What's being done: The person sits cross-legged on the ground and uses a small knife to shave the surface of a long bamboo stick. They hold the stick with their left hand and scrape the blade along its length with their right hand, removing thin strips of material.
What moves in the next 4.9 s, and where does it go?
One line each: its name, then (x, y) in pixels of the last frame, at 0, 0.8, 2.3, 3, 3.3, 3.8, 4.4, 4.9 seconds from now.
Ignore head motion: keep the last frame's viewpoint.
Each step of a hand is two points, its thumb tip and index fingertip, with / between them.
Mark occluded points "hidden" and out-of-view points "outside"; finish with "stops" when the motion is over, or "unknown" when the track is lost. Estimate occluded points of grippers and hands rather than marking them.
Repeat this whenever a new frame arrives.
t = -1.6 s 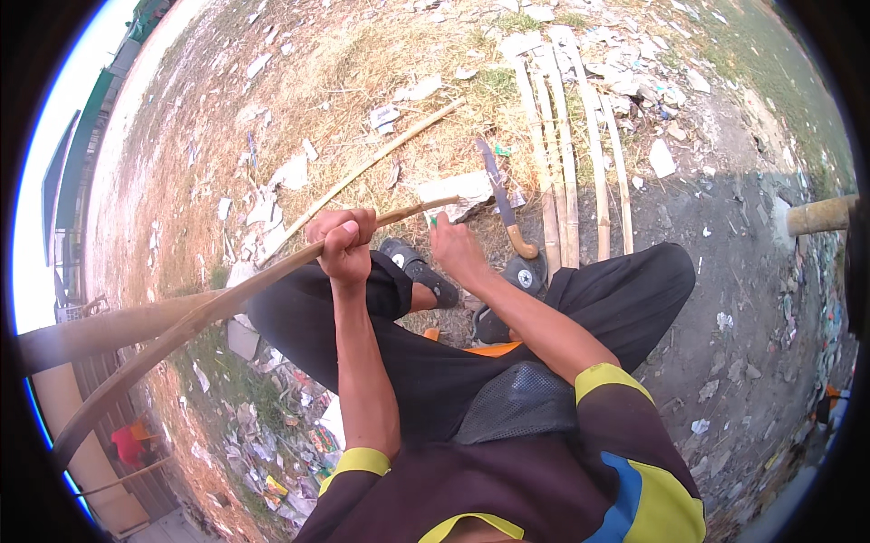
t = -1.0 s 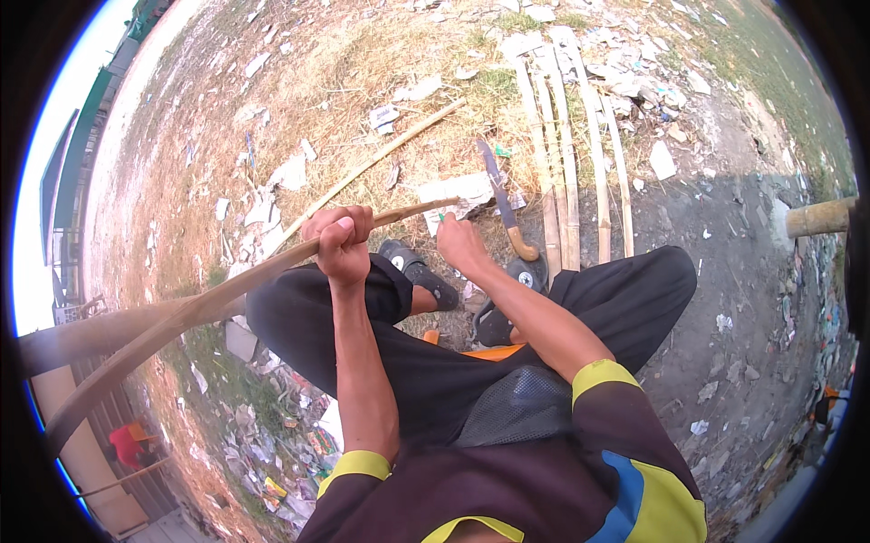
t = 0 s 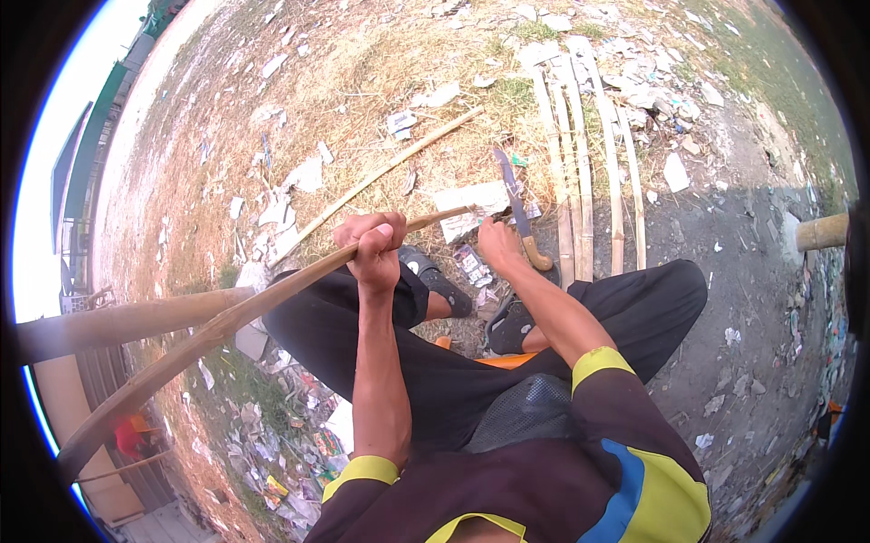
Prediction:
long split bamboo stick: (277, 292) (282, 288) (295, 300) (309, 292) (301, 291) (302, 285) (286, 285) (284, 288)
small green utility knife: (484, 224) (454, 225) (466, 231) (456, 226) (457, 227) (472, 221) (445, 224) (446, 233)
left hand: (379, 231)/(364, 251) (361, 233)/(355, 257) (400, 256)/(377, 261) (392, 244)/(373, 260) (380, 243)/(364, 258) (376, 238)/(364, 254) (358, 230)/(355, 255) (354, 226)/(358, 252)
right hand: (476, 229)/(485, 229) (454, 231)/(462, 230) (462, 232)/(473, 235) (455, 230)/(466, 234) (461, 229)/(472, 234) (470, 225)/(480, 230) (442, 231)/(451, 238) (447, 239)/(458, 242)

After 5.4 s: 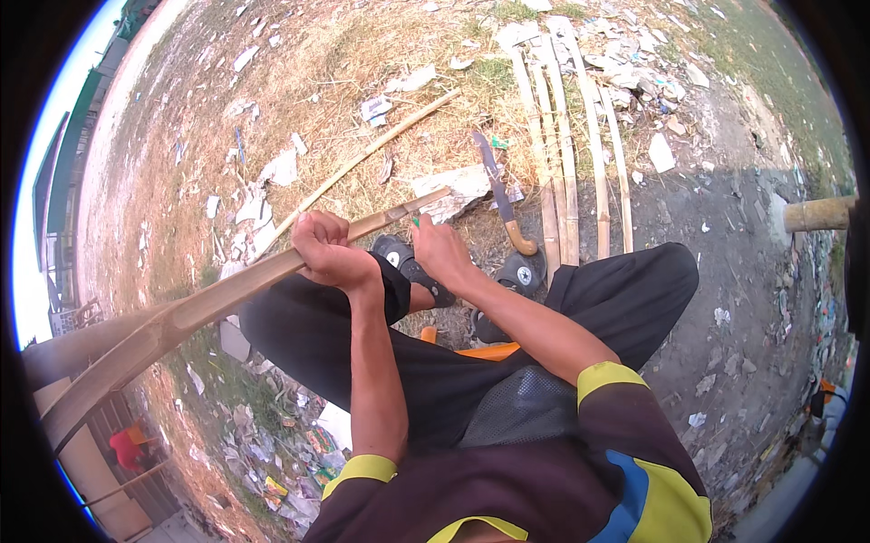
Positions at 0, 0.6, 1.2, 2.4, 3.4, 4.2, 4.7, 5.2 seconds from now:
long split bamboo stick: (245, 284) (240, 272) (242, 264) (259, 242) (240, 273) (243, 298) (248, 290) (253, 296)
small green utility knife: (416, 220) (420, 208) (437, 204) (451, 212) (438, 211) (450, 210) (428, 223) (413, 224)
left hand: (299, 217)/(319, 248) (305, 208)/(321, 238) (310, 198)/(320, 231) (335, 180)/(355, 217) (300, 216)/(316, 250) (302, 225)/(318, 257) (316, 227)/(319, 256) (319, 221)/(335, 249)
right hand: (414, 225)/(427, 225) (422, 218)/(434, 217) (445, 202)/(451, 203) (449, 217)/(457, 217) (445, 224)/(451, 220) (451, 219)/(459, 219) (428, 229)/(440, 231) (413, 236)/(424, 234)

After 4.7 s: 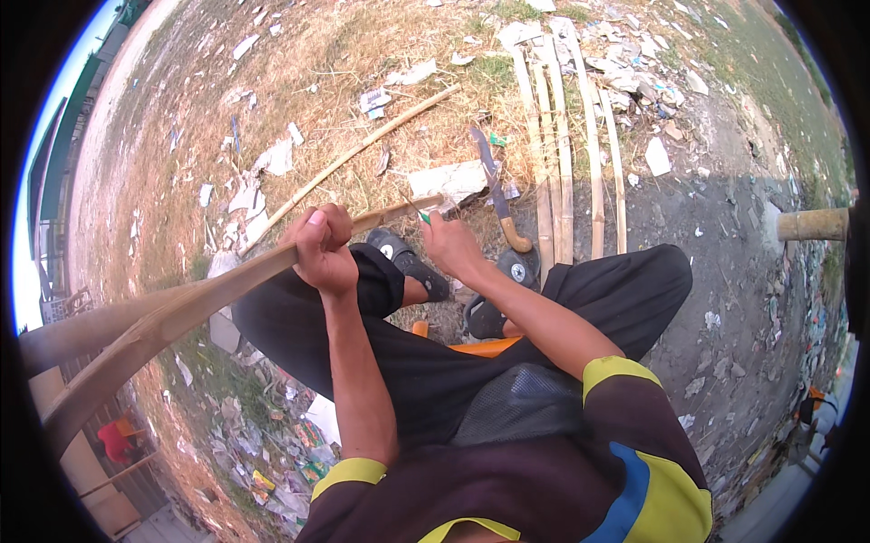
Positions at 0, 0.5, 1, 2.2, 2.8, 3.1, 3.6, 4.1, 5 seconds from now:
long split bamboo stick: (242, 278) (247, 285) (239, 260) (250, 271) (252, 285) (265, 309) (267, 310) (275, 309) (282, 311)
small green utility knife: (424, 217) (411, 214) (423, 213) (451, 205) (445, 199) (459, 191) (479, 205) (478, 201) (469, 205)
left hand: (314, 216)/(316, 246) (317, 210)/(333, 239) (308, 198)/(319, 229) (321, 209)/(333, 244) (319, 212)/(325, 247) (357, 253)/(339, 258) (369, 259)/(344, 261) (377, 255)/(347, 259) (385, 251)/(355, 254)
right hand: (424, 223)/(436, 226) (409, 229)/(420, 228) (415, 219)/(427, 219) (445, 223)/(453, 225) (445, 215)/(455, 215) (441, 211)/(450, 212) (435, 227)/(443, 225) (427, 235)/(436, 234) (438, 226)/(446, 227)

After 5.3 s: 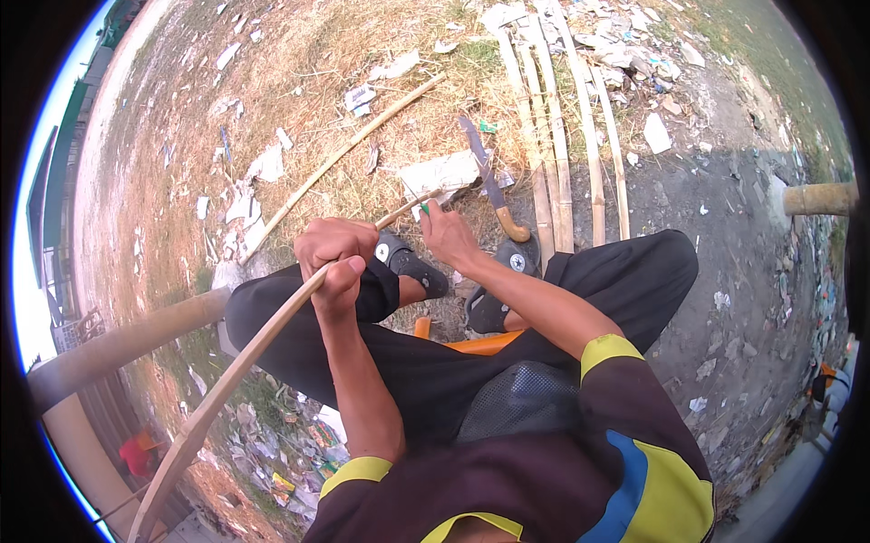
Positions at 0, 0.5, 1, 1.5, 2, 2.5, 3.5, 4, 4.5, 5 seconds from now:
long split bamboo stick: (268, 330) (234, 316) (240, 314) (247, 337) (257, 332) (237, 324) (210, 241) (202, 203) (187, 219) (186, 215)
small green utility knife: (424, 208) (417, 218) (426, 214) (450, 212) (453, 221) (468, 263) stops
machete with wooden handle: (489, 182) (489, 182) (489, 182) (489, 182) (489, 182) (487, 175) (409, 163) (421, 157) (415, 164) (428, 200)
left hand: (360, 265)/(335, 265) (323, 256)/(310, 264) (331, 254)/(316, 260) (333, 261)/(325, 267) (336, 256)/(337, 260) (323, 256)/(316, 265) unknown
right hand: (423, 216)/(431, 214) (415, 223)/(426, 222) (424, 217)/(435, 217) (453, 215)/(463, 214) (454, 221)/(464, 220) (501, 222)/(517, 209) (445, 200)/(450, 198) (454, 205)/(457, 208) (449, 211)/(456, 214) (459, 219)/(467, 222)

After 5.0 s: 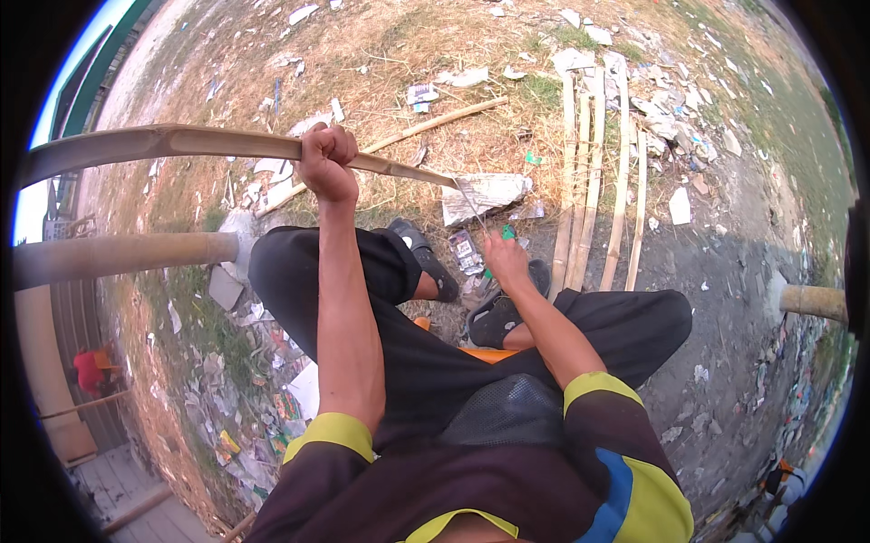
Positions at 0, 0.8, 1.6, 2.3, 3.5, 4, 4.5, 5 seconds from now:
long split bamboo stick: (247, 144) (256, 151) (286, 158) (272, 168) (291, 288) (298, 285) (307, 293) (298, 281)
small green utility knife: (488, 273) (488, 273) (488, 273) (504, 262) (462, 224) (465, 231) (472, 232) (478, 226)
machete with wooden handle: (472, 206) (472, 173) (539, 204) stops
left hand: (323, 130)/(319, 157) (335, 138)/(326, 163) (376, 156)/(363, 171) (396, 158)/(391, 160) (385, 205)/(403, 226) (399, 225)/(392, 250) (409, 244)/(390, 251) (406, 236)/(387, 250)
right hand: (488, 234)/(493, 239) (487, 220)/(492, 226) (511, 243)/(520, 236) (515, 260)/(517, 255) (458, 242)/(468, 241) (461, 244)/(469, 240) (466, 239)/(475, 238) (468, 234)/(477, 235)

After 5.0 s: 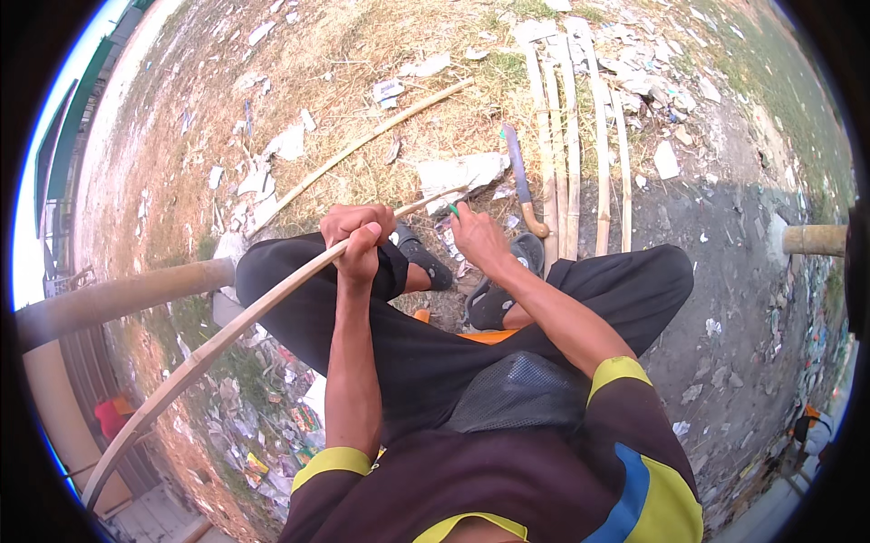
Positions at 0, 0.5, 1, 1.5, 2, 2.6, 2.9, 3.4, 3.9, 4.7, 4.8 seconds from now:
long split bamboo stick: (280, 291) (266, 284) (266, 293) (248, 230) (254, 209) (258, 197) (255, 192) (252, 185) (261, 186) (252, 184) (253, 191)
small green utility knife: (454, 209) (454, 211) (437, 215) (450, 195) (441, 199) (454, 198) (450, 192) (455, 195) (464, 196) stops
left hand: (376, 230)/(363, 247) (357, 220)/(350, 241) (348, 221)/(345, 246) (343, 182)/(335, 206) (342, 164)/(340, 192) (360, 162)/(354, 191) (358, 159)/(352, 187) (352, 154)/(346, 184) (358, 154)/(350, 183) stops
right hand: (450, 219)/(459, 219) (451, 217)/(460, 217) (445, 216)/(454, 216) (449, 204)/(458, 206) (436, 206)/(447, 206) (451, 207)/(461, 209) (449, 203)/(459, 204) (450, 197)/(461, 199) (459, 203)/(468, 203) stops

